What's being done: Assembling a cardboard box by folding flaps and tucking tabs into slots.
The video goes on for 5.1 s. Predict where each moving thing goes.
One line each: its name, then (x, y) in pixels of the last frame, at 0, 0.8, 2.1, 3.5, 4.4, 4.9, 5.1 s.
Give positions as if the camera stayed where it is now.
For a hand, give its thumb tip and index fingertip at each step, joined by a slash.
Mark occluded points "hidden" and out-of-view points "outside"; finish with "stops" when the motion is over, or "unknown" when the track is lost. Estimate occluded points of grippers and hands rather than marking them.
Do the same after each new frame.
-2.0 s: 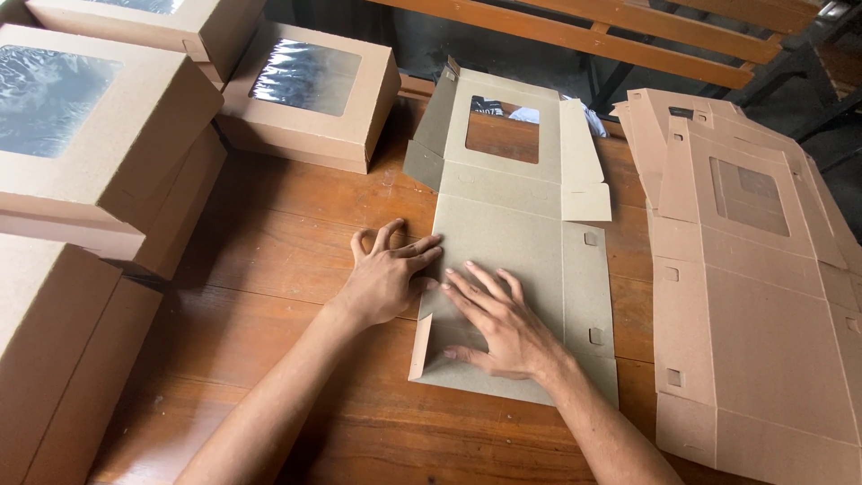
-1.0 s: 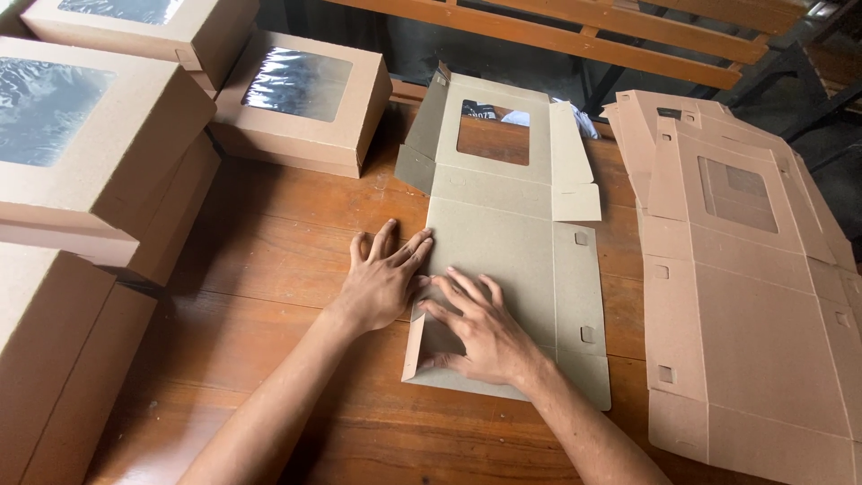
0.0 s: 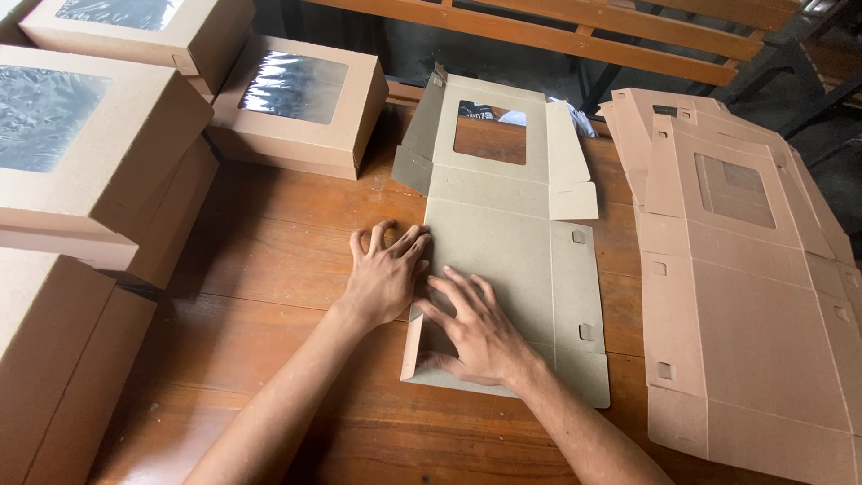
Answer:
left hand: (420, 267)/(425, 240) (425, 267)/(424, 248) (425, 247)/(425, 235) (438, 253)/(431, 236) (434, 256)/(427, 247) (426, 279)/(422, 266) (427, 281)/(423, 268)
right hand: (414, 368)/(415, 302) (412, 376)/(419, 305) (412, 371)/(421, 305) (413, 373)/(417, 304) (414, 372)/(422, 309) (414, 371)/(417, 307) (415, 374)/(431, 315)

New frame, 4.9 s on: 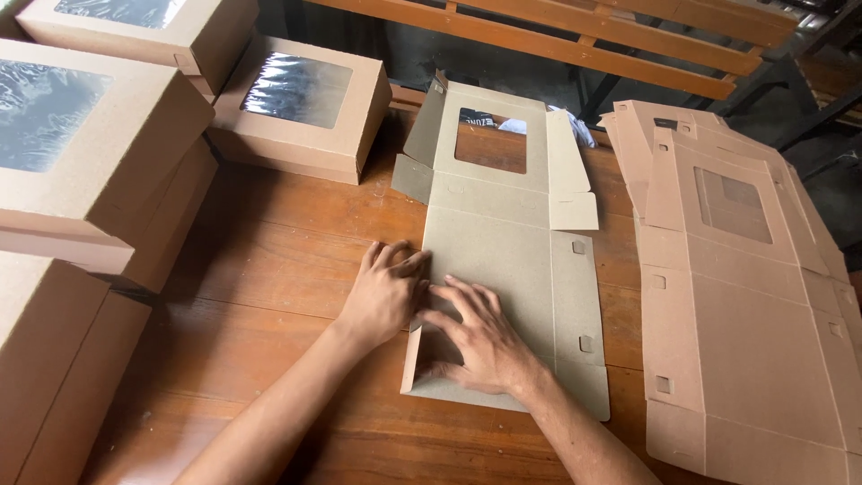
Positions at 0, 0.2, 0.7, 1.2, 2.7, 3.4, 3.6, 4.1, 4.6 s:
left hand: (427, 287)/(423, 275) (428, 290)/(424, 276) (422, 296)/(422, 293) (420, 294)/(424, 287) (420, 290)/(425, 288) (420, 283)/(420, 280) (420, 278)/(412, 256) (437, 273)/(445, 245) (443, 280)/(410, 223)
right hand: (415, 382)/(418, 316) (415, 385)/(432, 325) (417, 382)/(418, 314) (418, 379)/(426, 324) (417, 411)/(420, 337) (420, 408)/(428, 345) (439, 349)/(440, 299) (469, 291)/(494, 249) (472, 295)/(494, 250)

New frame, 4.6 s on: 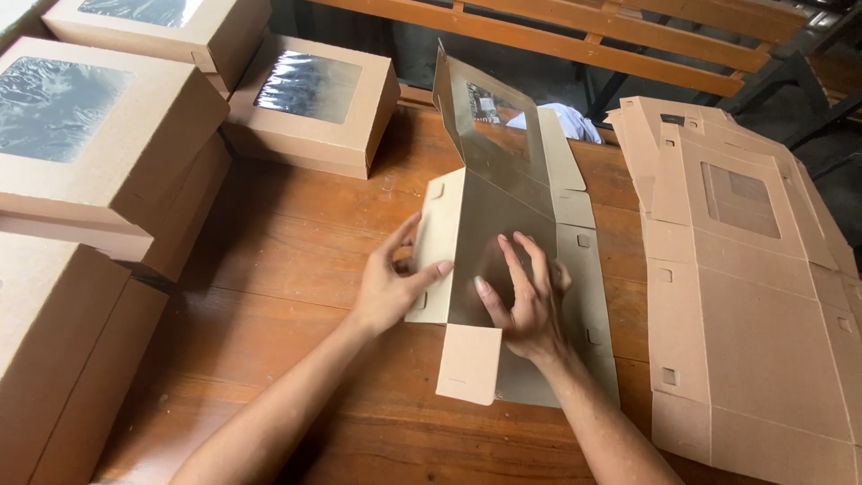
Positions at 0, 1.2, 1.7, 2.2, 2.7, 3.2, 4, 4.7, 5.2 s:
unfolded cardboard box blank with window: (509, 222) (498, 333) (491, 313) (481, 314) (489, 311) (492, 309) (503, 296) (475, 304) (467, 316)
left hand: (449, 269)/(417, 214) (411, 263)/(401, 227) (407, 239)/(383, 194) (417, 266)/(388, 261) (446, 279)/(406, 240) (433, 273)/(401, 244) (416, 233)/(394, 223) (415, 249)/(413, 271) (412, 261)/(396, 269)
right hand: (478, 284)/(500, 240) (465, 392)/(453, 325) (452, 294)/(459, 241) (452, 282)/(470, 240) (544, 234)/(589, 217) (576, 230)/(603, 235) (607, 203)/(603, 198) (550, 225)/(554, 229) (549, 231)/(556, 236)

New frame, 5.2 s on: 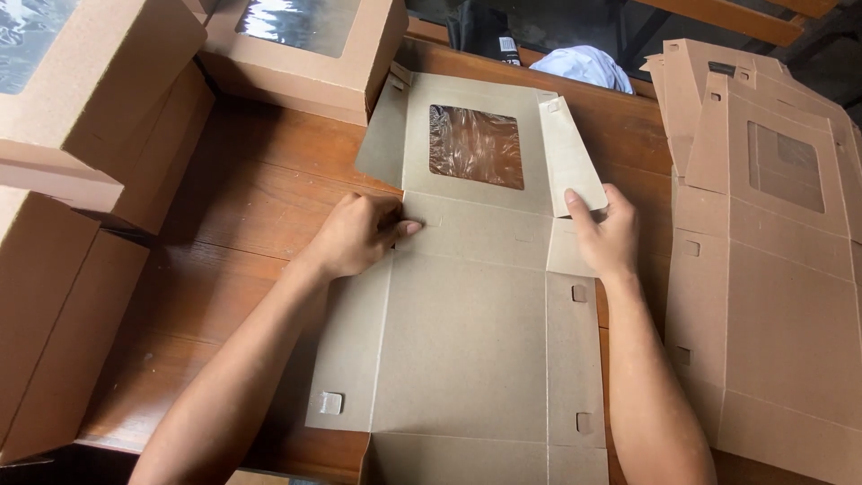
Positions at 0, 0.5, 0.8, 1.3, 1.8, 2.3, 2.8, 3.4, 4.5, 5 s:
left hand: (414, 222)/(396, 230) (415, 208)/(406, 217) (410, 199)/(402, 220) (409, 186)/(399, 225) (413, 195)/(404, 229) (396, 181)/(397, 224) (424, 209)/(403, 235) (424, 221)/(397, 224) (422, 206)/(391, 242) (418, 201)/(386, 245)
right hand: (568, 193)/(575, 200) (581, 185)/(584, 197) (573, 187)/(579, 199) (582, 186)/(583, 199) (591, 186)/(588, 200) (594, 187)/(588, 199) (611, 190)/(605, 200) (624, 184)/(618, 195) (626, 186)/(619, 196) (619, 187)/(613, 199)

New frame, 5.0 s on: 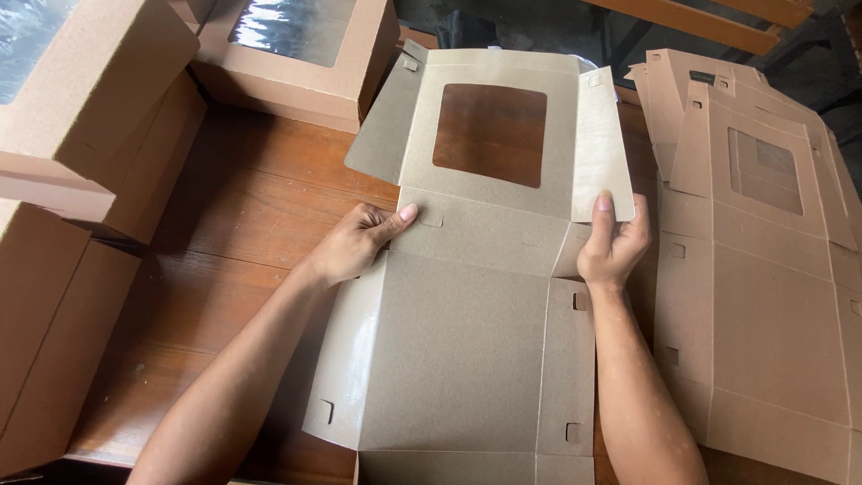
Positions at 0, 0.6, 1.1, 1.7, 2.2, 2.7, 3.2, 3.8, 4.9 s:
left hand: (411, 209)/(380, 252) (407, 204)/(379, 257) (396, 193)/(390, 240) (403, 217)/(394, 206) (370, 186)/(368, 188) (430, 253)/(428, 247) (440, 272)/(430, 248) (431, 250)/(426, 234) (425, 242)/(416, 225)
right hand: (606, 193)/(600, 204) (601, 197)/(596, 210) (595, 199)/(590, 212) (606, 198)/(599, 209) (604, 192)/(603, 205) (580, 197)/(587, 206) (569, 204)/(579, 210) stops

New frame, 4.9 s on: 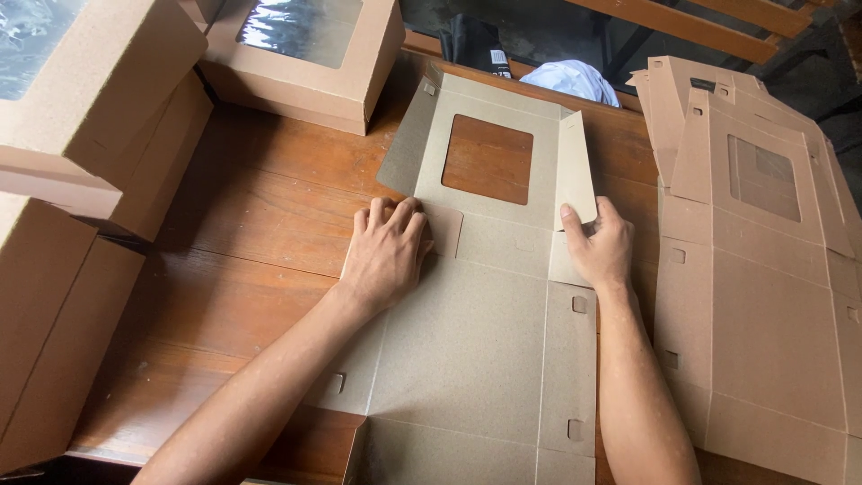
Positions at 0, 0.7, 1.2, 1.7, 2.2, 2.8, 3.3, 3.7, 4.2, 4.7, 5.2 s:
left hand: (428, 243)/(419, 226) (428, 249)/(422, 224) (444, 282)/(420, 238) (381, 259)/(404, 248) (398, 253)/(399, 248) (394, 259)/(396, 260) (398, 273)/(403, 262) (401, 239)/(415, 223) (413, 241)/(411, 231) (387, 209)/(379, 195) (448, 252)/(421, 174)

